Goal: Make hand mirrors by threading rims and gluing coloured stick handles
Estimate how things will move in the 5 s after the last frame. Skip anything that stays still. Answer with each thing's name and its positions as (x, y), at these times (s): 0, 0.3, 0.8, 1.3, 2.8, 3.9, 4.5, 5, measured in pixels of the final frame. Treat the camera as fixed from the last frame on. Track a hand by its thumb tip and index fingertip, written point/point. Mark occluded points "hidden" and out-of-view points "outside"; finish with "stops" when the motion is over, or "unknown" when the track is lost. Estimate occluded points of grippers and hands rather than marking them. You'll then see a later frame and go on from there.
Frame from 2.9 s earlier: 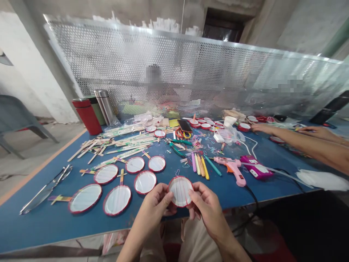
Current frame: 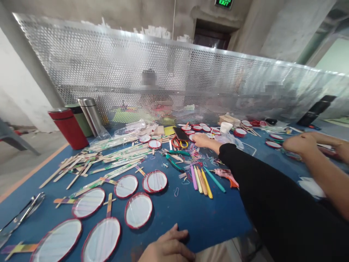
red-rimmed round mirror disc with red printed back: (193, 138) (198, 137) (181, 190) (183, 210) (178, 241) (177, 256) outside (187, 261)
right hand: (193, 143)/(193, 140) (194, 143)/(194, 139) (186, 189)/(187, 191) (189, 218)/(192, 216) (177, 204)/(177, 207) (175, 221)/(178, 223) (175, 222)/(179, 227) (193, 227)/(196, 232)

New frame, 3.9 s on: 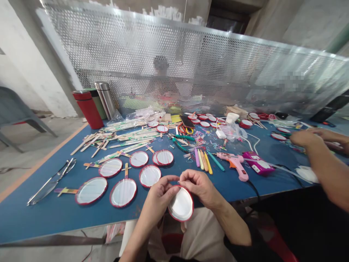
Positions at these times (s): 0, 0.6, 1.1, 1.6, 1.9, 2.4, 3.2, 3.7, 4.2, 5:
red-rimmed round mirror disc with red printed back: (181, 204) (185, 208) (188, 209) (185, 205) (186, 204) (185, 202) (180, 194) (178, 190) (176, 189) (181, 195)
left hand: (181, 185)/(178, 179) (184, 190)/(179, 195) (184, 193)/(180, 198) (180, 188)/(177, 195) (181, 187)/(177, 195) (180, 190)/(179, 192) (172, 186)/(173, 183) (170, 182)/(171, 181) (170, 181)/(170, 179) (177, 190)/(179, 182)
right hand: (181, 181)/(182, 184) (181, 181)/(183, 187) (195, 185)/(196, 190) (199, 201)/(197, 212) (204, 203)/(202, 210) (188, 206)/(187, 217) (182, 209)/(176, 217) (188, 210)/(185, 216) (199, 209)/(196, 216) (187, 183)/(179, 180)

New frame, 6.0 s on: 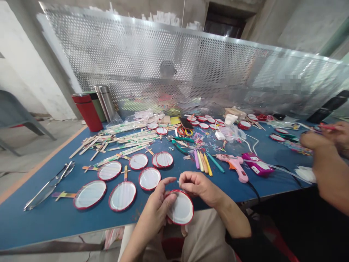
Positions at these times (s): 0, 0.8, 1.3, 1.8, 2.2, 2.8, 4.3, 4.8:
red-rimmed round mirror disc with red printed back: (181, 207) (181, 210) (178, 201) (176, 197) (176, 197) (174, 197) (177, 202) (176, 202)
left hand: (176, 192)/(176, 184) (179, 197)/(178, 201) (172, 188)/(172, 192) (169, 186)/(170, 190) (168, 186)/(169, 189) (174, 187)/(169, 187) (176, 189)/(174, 189) (175, 188)/(174, 189)
right hand: (180, 185)/(180, 188) (184, 175)/(185, 181) (189, 203)/(188, 211) (181, 211)/(180, 218) (186, 212)/(184, 218) (188, 202)/(186, 199) (199, 144)/(201, 141) (198, 144)/(200, 141)

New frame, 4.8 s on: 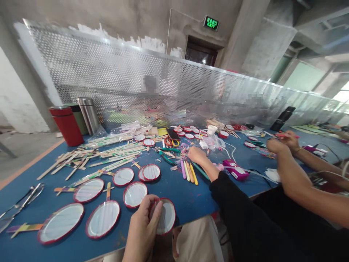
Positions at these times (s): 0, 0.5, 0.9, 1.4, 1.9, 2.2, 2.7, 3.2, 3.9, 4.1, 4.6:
red-rimmed round mirror disc with red printed back: (164, 216) (162, 223) (164, 223) (163, 224) (164, 226) (161, 225) (161, 234) (162, 231) (161, 228) (160, 228) (158, 220)
left hand: (162, 201)/(161, 203) (159, 204)/(159, 198) (161, 206)/(160, 200) (162, 208)/(163, 207) (162, 208)/(161, 196) (163, 206)/(162, 204) (164, 214)/(162, 215) (162, 212)/(159, 215) (163, 210)/(160, 212) (162, 210)/(159, 211) (155, 201)/(153, 206)
right hand: (184, 154)/(186, 151) (165, 194)/(167, 197) (178, 179)/(175, 180) (175, 181)/(177, 186) (166, 195)/(166, 198) (161, 202)/(162, 207) (164, 194)/(166, 200) (174, 182)/(175, 186) (163, 203)/(163, 210) (164, 197)/(167, 206) (172, 217)/(173, 234)

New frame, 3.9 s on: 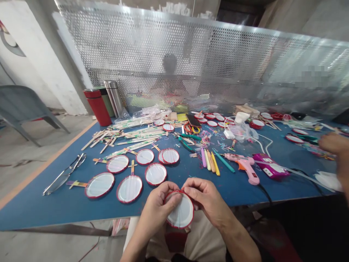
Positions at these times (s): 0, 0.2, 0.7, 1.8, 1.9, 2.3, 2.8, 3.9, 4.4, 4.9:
red-rimmed round mirror disc with red printed back: (180, 210) (179, 209) (177, 202) (181, 204) (181, 203) (178, 203) (177, 198) (178, 199) (178, 203) (178, 205)
thin red elastic thread: (182, 191) (182, 191) (182, 191) (184, 204) (183, 203) (182, 201) (181, 196) (180, 200) (180, 207) (179, 207)
left hand: (182, 194)/(179, 195) (181, 193)/(178, 193) (175, 184)/(172, 187) (179, 191)/(181, 193) (178, 190)/(180, 192) (176, 188)/(179, 187) (172, 183)/(173, 183) (174, 185)/(175, 184) (178, 187)/(177, 187) (178, 188)/(178, 181)
right hand: (183, 188)/(182, 193) (184, 182)/(187, 191) (191, 202)/(192, 217) (185, 185)/(180, 190) (185, 183)/(181, 188) (185, 197)/(181, 203) (190, 210)/(186, 214) (195, 193)/(191, 196) (191, 173)/(190, 178) (180, 180)/(179, 184)

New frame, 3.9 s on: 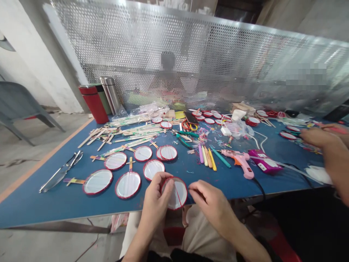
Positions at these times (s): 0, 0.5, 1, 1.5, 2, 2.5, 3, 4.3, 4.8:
red-rimmed round mirror disc with red printed back: (176, 194) (176, 197) (175, 199) (175, 200) (175, 199) (177, 200) (178, 202) (176, 196) (176, 195)
thin red elastic thread: (178, 194) (178, 201) (177, 201) (176, 202) (177, 201) (179, 202) (179, 204) (178, 198) (177, 197)
left hand: (172, 180)/(173, 179) (176, 182)/(175, 182) (176, 183)/(176, 177) (176, 183)/(177, 184) (176, 184)/(176, 185) (177, 185)/(178, 186) (179, 186)/(180, 187) (175, 181)/(176, 182) (174, 180)/(176, 182)
right hand: (192, 188)/(189, 191) (189, 169)/(187, 174) (178, 175)/(177, 180) (176, 179)/(176, 185) (180, 181)/(178, 188) (181, 179)/(181, 185) (181, 181)/(181, 186) (190, 193)/(190, 203) (187, 194)/(185, 204)

